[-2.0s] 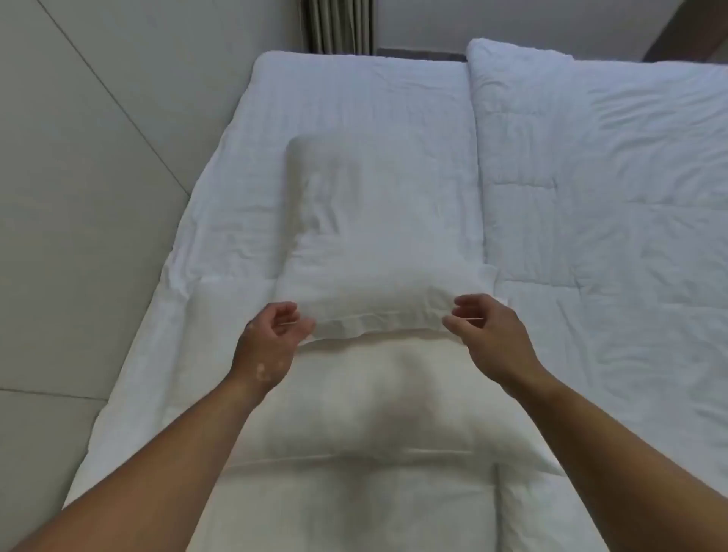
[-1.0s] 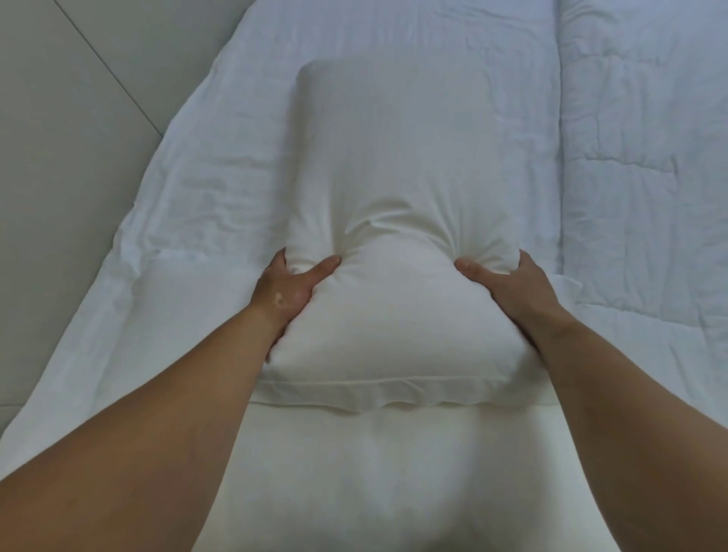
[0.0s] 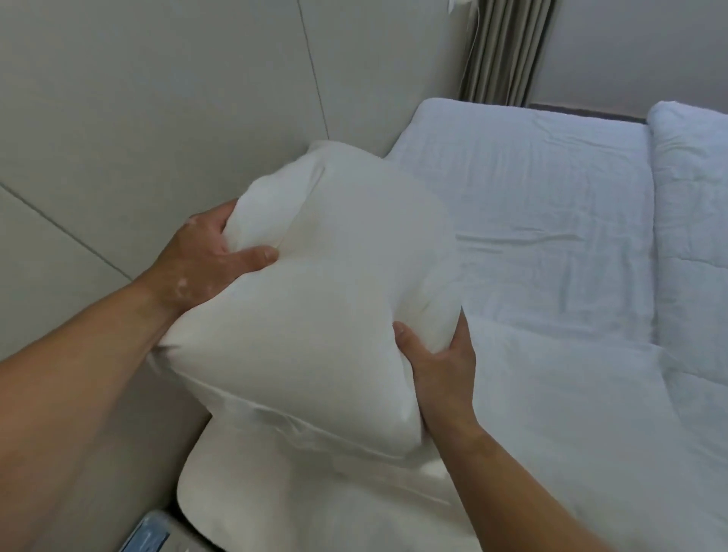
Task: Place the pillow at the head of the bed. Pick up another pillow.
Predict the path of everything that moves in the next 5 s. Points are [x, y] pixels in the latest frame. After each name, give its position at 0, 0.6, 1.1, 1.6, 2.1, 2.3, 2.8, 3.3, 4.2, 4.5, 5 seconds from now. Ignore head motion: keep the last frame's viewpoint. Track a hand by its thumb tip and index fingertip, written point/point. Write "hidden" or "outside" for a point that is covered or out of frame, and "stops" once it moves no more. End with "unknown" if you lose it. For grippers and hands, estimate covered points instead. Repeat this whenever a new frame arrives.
white pillow with flanged edge: [330, 285] [218, 329] [213, 335] [222, 347] [188, 348] [171, 343] [198, 363] [214, 358] [271, 358] stops
plain off-white pillow: [523, 427] [523, 427] [523, 427] [523, 427] [523, 427] [523, 427] [523, 427] [523, 427] [486, 420] [486, 415] [522, 446]
left hand: [282, 257]/[272, 214] [165, 345]/[164, 297] [182, 366]/[167, 314] [191, 377]/[166, 329] [146, 381]/[133, 348] [117, 381]/[103, 340] [153, 394]/[127, 383] [166, 390]/[138, 371] [433, 456]/[425, 472] [456, 454]/[435, 449] [504, 501]/[491, 487]
right hand: [391, 324]/[426, 294] [241, 415]/[264, 389] [254, 298]/[257, 276] [282, 280]/[249, 247] [248, 261]/[249, 243] [246, 254]/[249, 232] [258, 278]/[255, 262] [267, 285]/[253, 257] [447, 351]/[466, 317] [449, 353]/[462, 326] [514, 371]/[534, 359]

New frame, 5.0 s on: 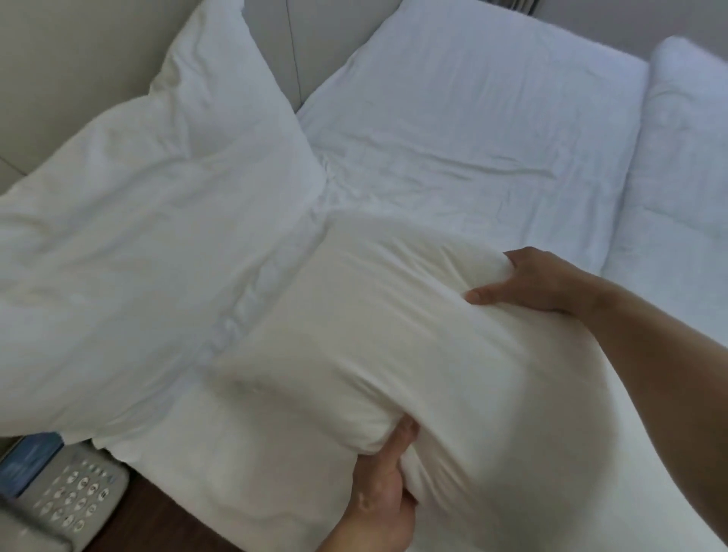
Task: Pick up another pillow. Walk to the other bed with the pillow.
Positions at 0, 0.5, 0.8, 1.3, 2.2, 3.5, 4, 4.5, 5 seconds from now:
plain off-white pillow: [455, 376] [596, 531] outside hidden hidden hidden hidden hidden outside
left hand: [429, 429]/[418, 413] [459, 432]/[411, 362] outside/[519, 442] unknown
right hand: [465, 297]/[487, 288] [655, 460]/[690, 433] outside unknown

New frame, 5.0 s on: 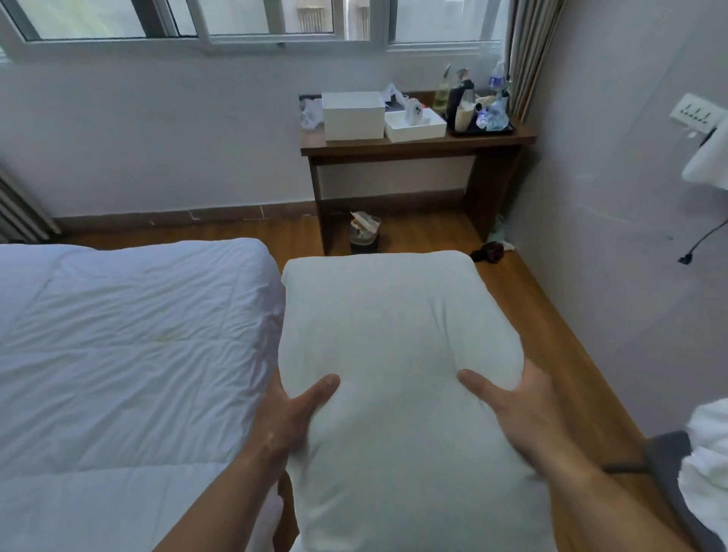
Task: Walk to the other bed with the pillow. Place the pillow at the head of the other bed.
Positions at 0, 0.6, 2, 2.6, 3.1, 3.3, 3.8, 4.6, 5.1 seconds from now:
plain off-white pillow: [404, 398] [355, 206] [215, 104] [128, 106] [31, 112] outside outside outside outside
left hand: [339, 381]/[311, 349] [315, 189]/[294, 199] [189, 94]/[177, 112] [100, 102]/[89, 123] [2, 113]/outside outside outside outside outside
right hand: [460, 376]/[484, 354] [384, 189]/[396, 186] [226, 94]/[231, 96] [137, 93]/[141, 93] [37, 99]/[38, 99] outside outside outside outside

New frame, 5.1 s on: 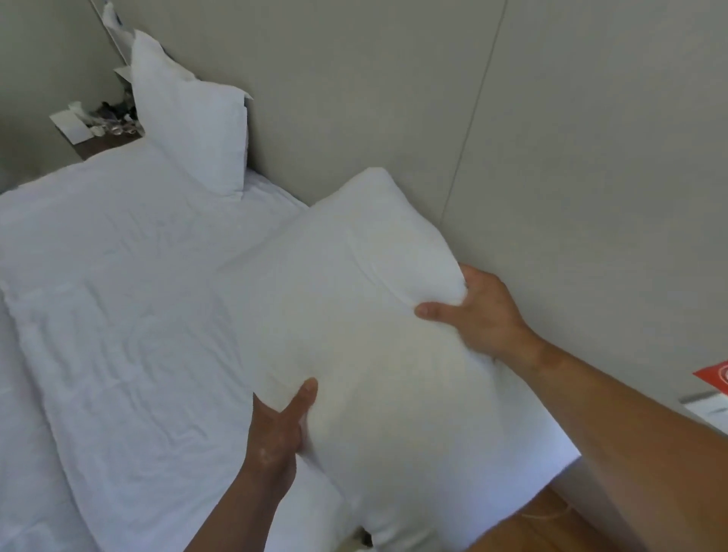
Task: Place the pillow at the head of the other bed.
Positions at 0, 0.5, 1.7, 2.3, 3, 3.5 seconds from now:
plain off-white pillow: [387, 359] [358, 327] [383, 325] [383, 245] [383, 236] [383, 246]
left hand: [322, 382]/[300, 360] [332, 362]/[329, 378] [330, 272]/[340, 260] [343, 198]/[351, 180] [335, 187]/[337, 168] [340, 193]/[352, 166]
right hand: [415, 314]/[427, 282] [361, 303]/[369, 285] [423, 344]/[437, 334] [427, 258]/[447, 245] [451, 259]/[459, 243] [441, 261]/[455, 234]

